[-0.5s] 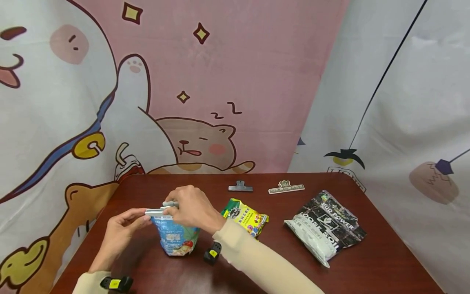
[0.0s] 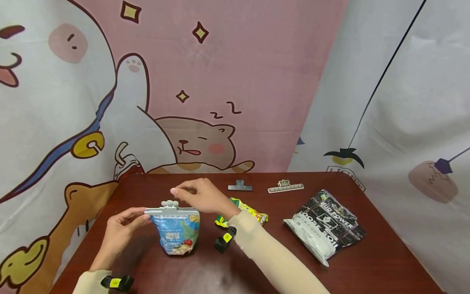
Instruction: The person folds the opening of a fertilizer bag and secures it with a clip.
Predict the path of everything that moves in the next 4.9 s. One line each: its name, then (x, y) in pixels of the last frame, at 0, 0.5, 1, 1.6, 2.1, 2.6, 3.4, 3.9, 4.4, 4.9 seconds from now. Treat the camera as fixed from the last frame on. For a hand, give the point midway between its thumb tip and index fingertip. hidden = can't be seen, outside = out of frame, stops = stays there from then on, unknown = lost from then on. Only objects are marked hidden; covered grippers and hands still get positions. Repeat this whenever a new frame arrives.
blue fertilizer bag: (177, 234) (178, 233) (177, 233) (178, 231) (179, 226) (182, 220) (184, 217) stops
white paw-handled bag clip: (171, 209) (171, 209) (171, 209) (173, 205) (176, 198) (181, 192) (186, 193) (188, 197) stops
left hand: (153, 213) (153, 213) (153, 212) (156, 207) (158, 201) (165, 195) (171, 198) (173, 202) (174, 204) (168, 190)
right hand: (177, 194) (194, 192) (195, 212) (197, 209) (201, 201) (206, 194) (209, 195) (209, 200) (211, 205) (215, 191)

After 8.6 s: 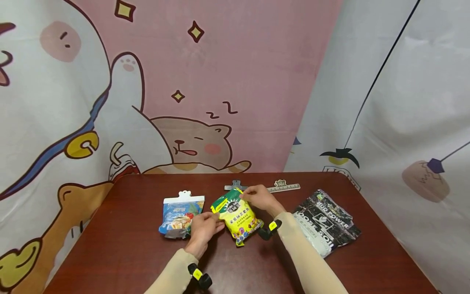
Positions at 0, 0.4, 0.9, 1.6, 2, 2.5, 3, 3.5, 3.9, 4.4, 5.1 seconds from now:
left hand: (224, 215) (225, 209) (227, 203) (229, 200) (228, 199) (228, 194) (232, 200) (232, 204) (232, 205) (242, 205) (245, 207)
right hand: (246, 198) (251, 197) (256, 199) (259, 202) (258, 201) (257, 195) (255, 201) (255, 204) (254, 204) (250, 204) (246, 207)

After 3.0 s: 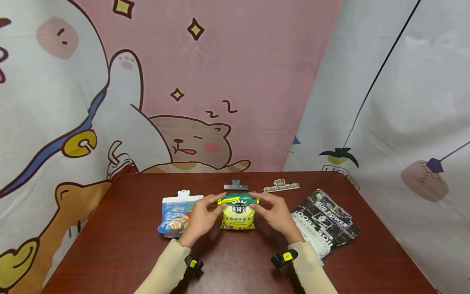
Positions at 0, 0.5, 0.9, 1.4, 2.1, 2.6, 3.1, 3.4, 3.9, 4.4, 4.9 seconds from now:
left hand: (232, 200) (232, 203) (232, 204) (241, 204) (245, 206) (241, 208) (240, 208) (239, 209) (236, 208) (232, 209) (229, 209)
right hand: (255, 201) (255, 204) (254, 203) (249, 204) (245, 207) (248, 207) (248, 208) (249, 208) (251, 208) (249, 208) (253, 209)

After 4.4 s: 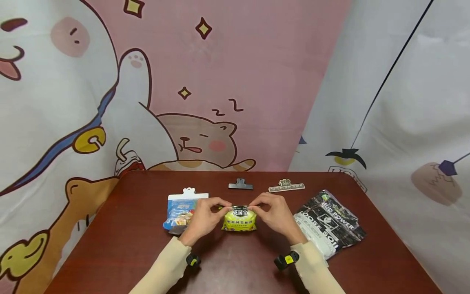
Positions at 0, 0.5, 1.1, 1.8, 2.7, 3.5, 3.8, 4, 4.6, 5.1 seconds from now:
right hand: (253, 208) (257, 208) (257, 208) (256, 198) (251, 184) (245, 184) stops

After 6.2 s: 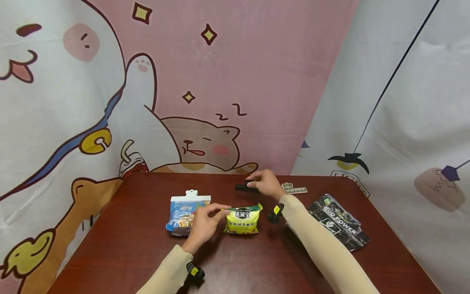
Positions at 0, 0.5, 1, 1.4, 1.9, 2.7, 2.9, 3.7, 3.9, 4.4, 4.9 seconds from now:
black bag clip: (246, 188) (251, 185) (257, 184) (260, 184) (258, 189) (251, 201) (249, 202) (243, 205) stops
right hand: (252, 183) (256, 179) (262, 178) (266, 180) (264, 185) (257, 196) (255, 198) (249, 201) (248, 202) (245, 203) (244, 203)

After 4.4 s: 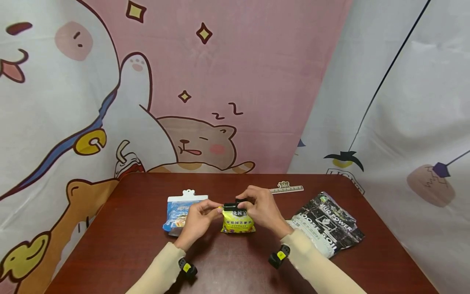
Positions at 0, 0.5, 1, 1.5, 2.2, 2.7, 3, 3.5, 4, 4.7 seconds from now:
black bag clip: (237, 206) (237, 206) (238, 205) (239, 205) (239, 203) (239, 200) (238, 198) stops
left hand: (227, 209) (227, 209) (229, 207) (231, 207) (230, 206) (230, 202) stops
right hand: (242, 202) (241, 202) (240, 204) (252, 191) (256, 205) (255, 202) (255, 200) stops

